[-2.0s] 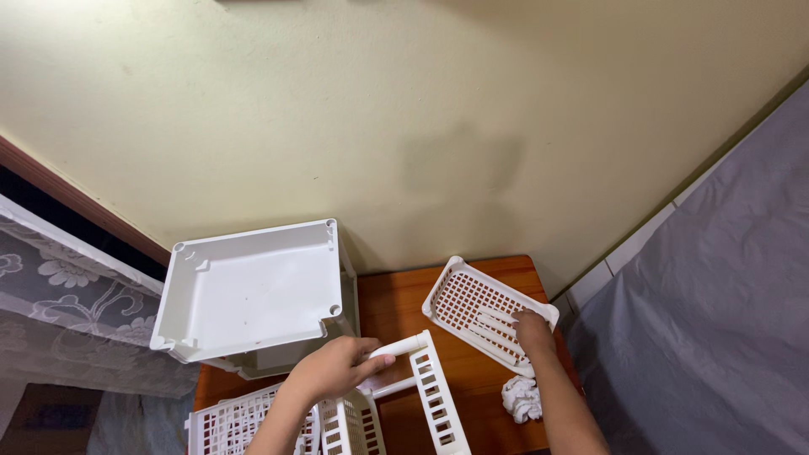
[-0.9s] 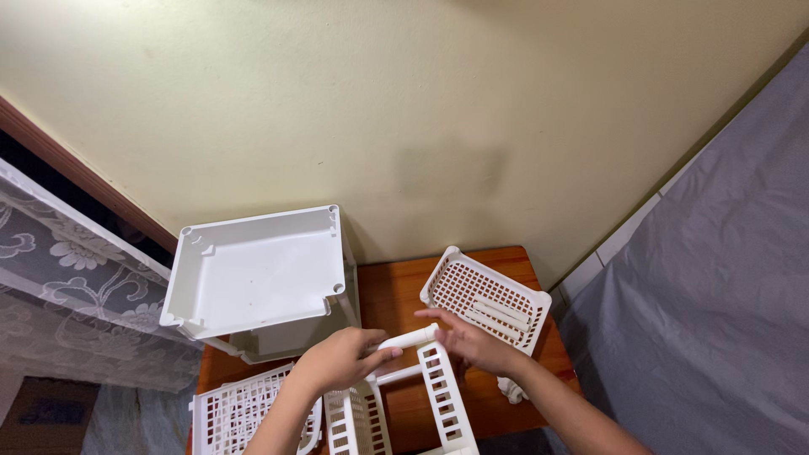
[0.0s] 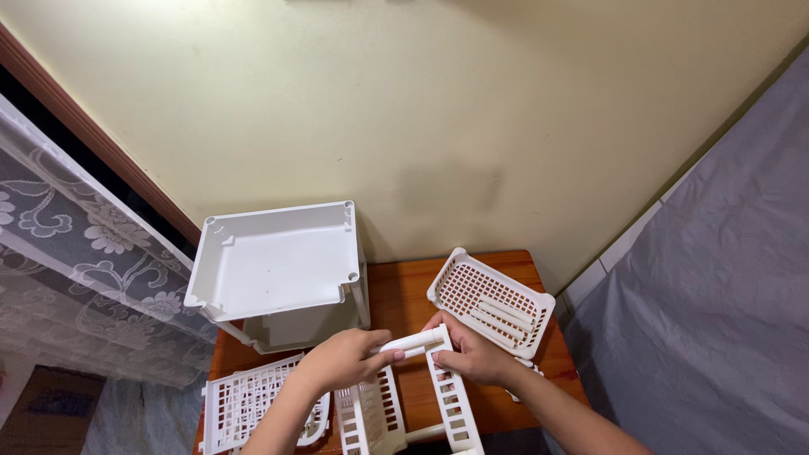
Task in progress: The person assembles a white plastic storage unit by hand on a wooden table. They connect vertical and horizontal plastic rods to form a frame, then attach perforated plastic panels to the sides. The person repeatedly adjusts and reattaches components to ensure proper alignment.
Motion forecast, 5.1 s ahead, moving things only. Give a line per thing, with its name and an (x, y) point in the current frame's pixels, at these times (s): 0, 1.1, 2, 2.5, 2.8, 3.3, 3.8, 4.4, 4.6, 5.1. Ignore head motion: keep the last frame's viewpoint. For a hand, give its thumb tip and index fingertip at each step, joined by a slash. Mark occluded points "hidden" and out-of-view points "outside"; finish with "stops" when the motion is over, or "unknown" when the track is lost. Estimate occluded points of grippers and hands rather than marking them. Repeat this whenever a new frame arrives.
white two-tier plastic basket rack: (407, 402) (411, 409) (413, 416) (409, 418) (410, 417) (414, 418) (425, 413) (436, 401) (438, 402) (441, 408)
white plastic rod: (404, 344) (411, 354) (416, 367) (414, 370) (417, 371) (422, 371) (428, 361) (433, 342) (433, 345) (444, 352)
left hand: (402, 355)/(380, 358) (414, 369)/(385, 372) (417, 383)/(392, 383) (412, 384)/(387, 383) (413, 386)/(390, 386) (417, 387)/(391, 387) (419, 408)/(399, 372) (359, 369)/(391, 337) (372, 357)/(387, 361) (387, 354)/(383, 368)
right hand: (436, 358)/(429, 339) (446, 370)/(438, 352) (447, 381)/(453, 359) (456, 383)/(454, 369) (456, 384)/(459, 367) (462, 385)/(463, 367) (470, 369)/(470, 353) (485, 352)/(482, 339) (482, 352)/(480, 338) (423, 359)/(438, 373)

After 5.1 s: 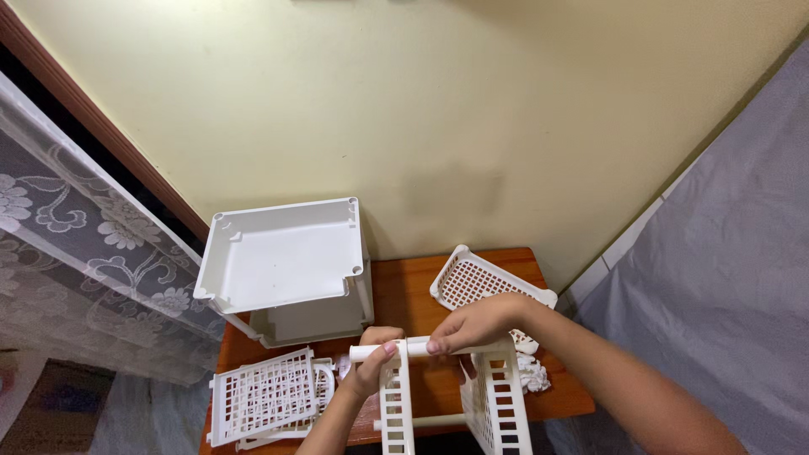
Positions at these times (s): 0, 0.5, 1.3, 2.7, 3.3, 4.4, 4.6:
white two-tier plastic basket rack: (445, 399) (430, 401) (430, 404) (436, 403) (432, 400) stops
right hand: (427, 351)/(442, 365) (414, 357)/(431, 362) (412, 351)/(418, 358) (409, 355)/(439, 364) (407, 361)/(435, 349) (415, 353)/(441, 363) (418, 353)/(439, 357)

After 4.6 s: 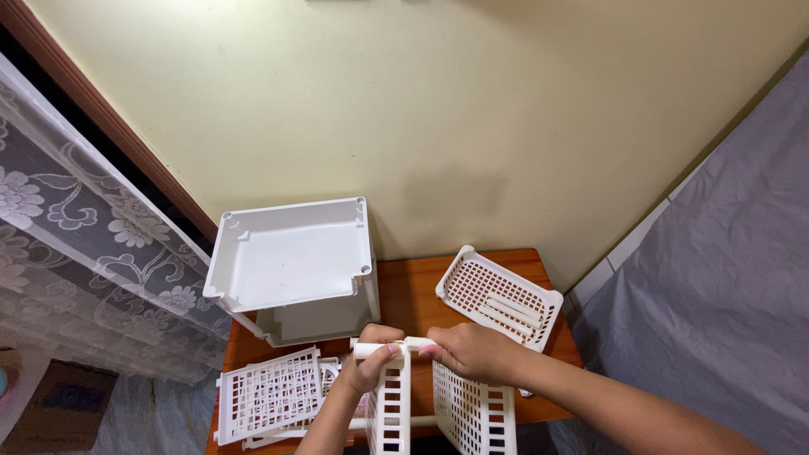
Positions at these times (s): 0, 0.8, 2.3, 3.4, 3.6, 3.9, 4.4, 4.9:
white two-tier plastic basket rack: (437, 399) (447, 390) (424, 338) (445, 345) (444, 342) (444, 342) (433, 335) (434, 337)
white plastic rod: (445, 348) (475, 330) (469, 378) (469, 388) (470, 384) stops
left hand: (395, 351)/(387, 361) (358, 324)/(401, 307) (352, 343)/(366, 339) (372, 304)/(388, 312) (373, 303)/(389, 310) (375, 306)/(390, 313) (368, 307)/(381, 311) (365, 307)/(381, 312)
right hand: (425, 352)/(446, 356) (451, 307)/(476, 338) (487, 363)/(521, 377) (448, 429)/(471, 403) (448, 410)/(468, 393) (452, 427)/(476, 401) (448, 424)/(474, 393) (457, 416)/(485, 396)

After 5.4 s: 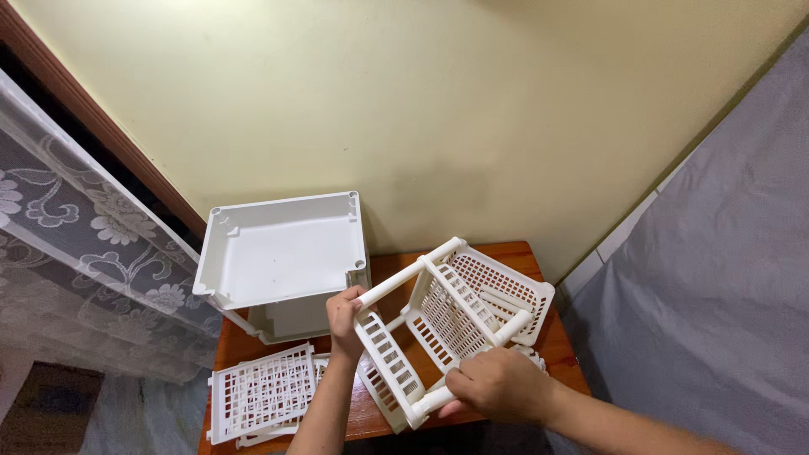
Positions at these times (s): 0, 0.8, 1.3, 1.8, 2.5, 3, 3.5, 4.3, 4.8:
white two-tier plastic basket rack: (430, 336) (417, 339) (402, 350) (382, 353) (377, 349) (383, 357) (401, 365) (433, 390) (438, 389)
white plastic rod: (460, 377) (464, 356) (478, 314) (512, 265) (495, 286) (498, 288) (506, 282) hidden hidden
left hand: (355, 303)/(372, 310) (339, 305)/(359, 311) (328, 313)/(348, 322) (308, 319)/(329, 328) (302, 321)/(325, 329) (311, 323)/(332, 331) (330, 325)/(350, 335) (374, 329)/(389, 339) (387, 348)/(394, 356)
right hand: (445, 413)/(470, 387) (469, 339)/(438, 338) (489, 303)/(461, 298) (512, 262)/(506, 257) (507, 292)/(504, 281) (510, 288)/(510, 279) (499, 245)/(494, 239) (395, 341)/(415, 335) (402, 335)/(433, 339)

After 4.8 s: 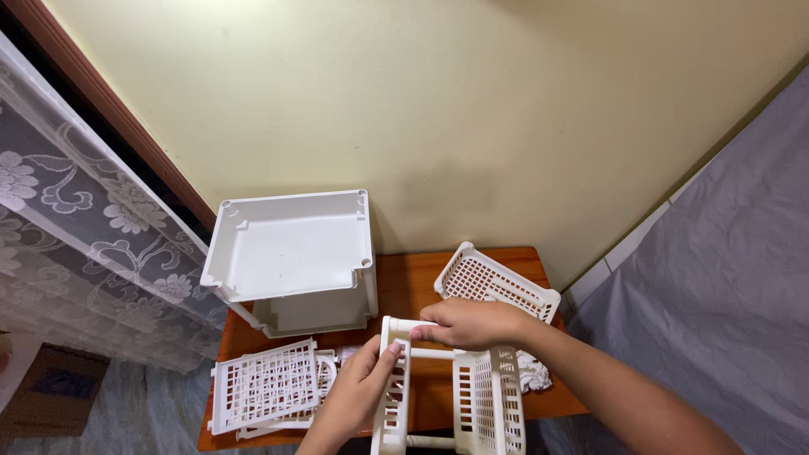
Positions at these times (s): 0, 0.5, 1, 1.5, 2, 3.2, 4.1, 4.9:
white two-tier plastic basket rack: (445, 389) (440, 391) (444, 389) (445, 387) (445, 383) (438, 377) (435, 383) (435, 375)
left hand: (395, 347)/(401, 355) (391, 342)/(389, 367) (403, 338)/(401, 362) (401, 329)/(394, 350) (401, 330)/(396, 351) (382, 325)/(386, 346) (378, 332)/(378, 357) (405, 310)/(392, 323)
right hand: (411, 334)/(441, 339) (420, 333)/(438, 344) (430, 336)/(453, 339) (429, 334)/(457, 338) (433, 330)/(460, 340) (437, 331)/(462, 333) (439, 330)/(465, 342) (449, 310)/(463, 338)

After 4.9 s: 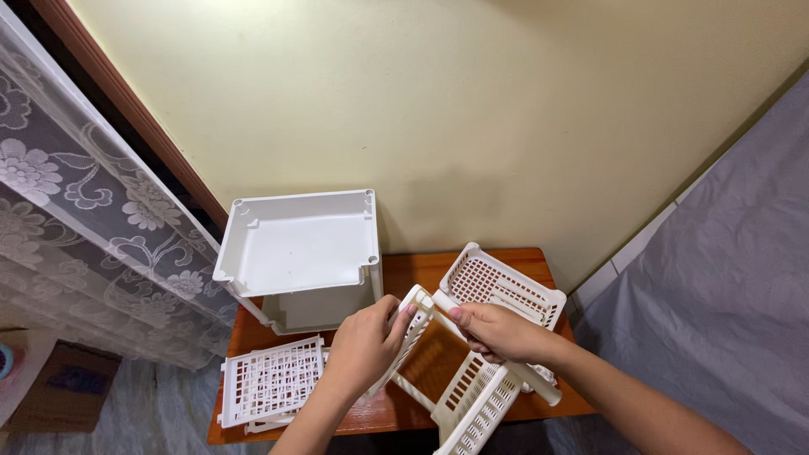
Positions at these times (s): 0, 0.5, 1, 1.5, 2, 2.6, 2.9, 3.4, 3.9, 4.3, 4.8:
white two-tier plastic basket rack: (440, 373) (441, 370) (428, 356) (431, 344) (424, 341) (430, 344) (431, 346) (428, 345) (424, 342) (436, 346) (440, 349)
left hand: (411, 308)/(398, 321) (408, 304)/(400, 309) (416, 352)/(408, 346) (428, 359)/(416, 363) (415, 345)/(403, 359) (418, 350)/(405, 360) (418, 356)/(399, 368) (414, 355)/(396, 364) (414, 355)/(393, 363) (420, 357)/(402, 366) (423, 360)/(403, 370)
right hand: (454, 309)/(468, 337) (456, 306)/(466, 333) (482, 306)/(474, 334) (495, 314)/(476, 336) (477, 331)/(465, 349) (464, 416)/(460, 373) (457, 411)/(477, 384) (457, 417)/(477, 381) (457, 413)/(477, 371) (465, 418)/(485, 377) (462, 418)/(492, 382)

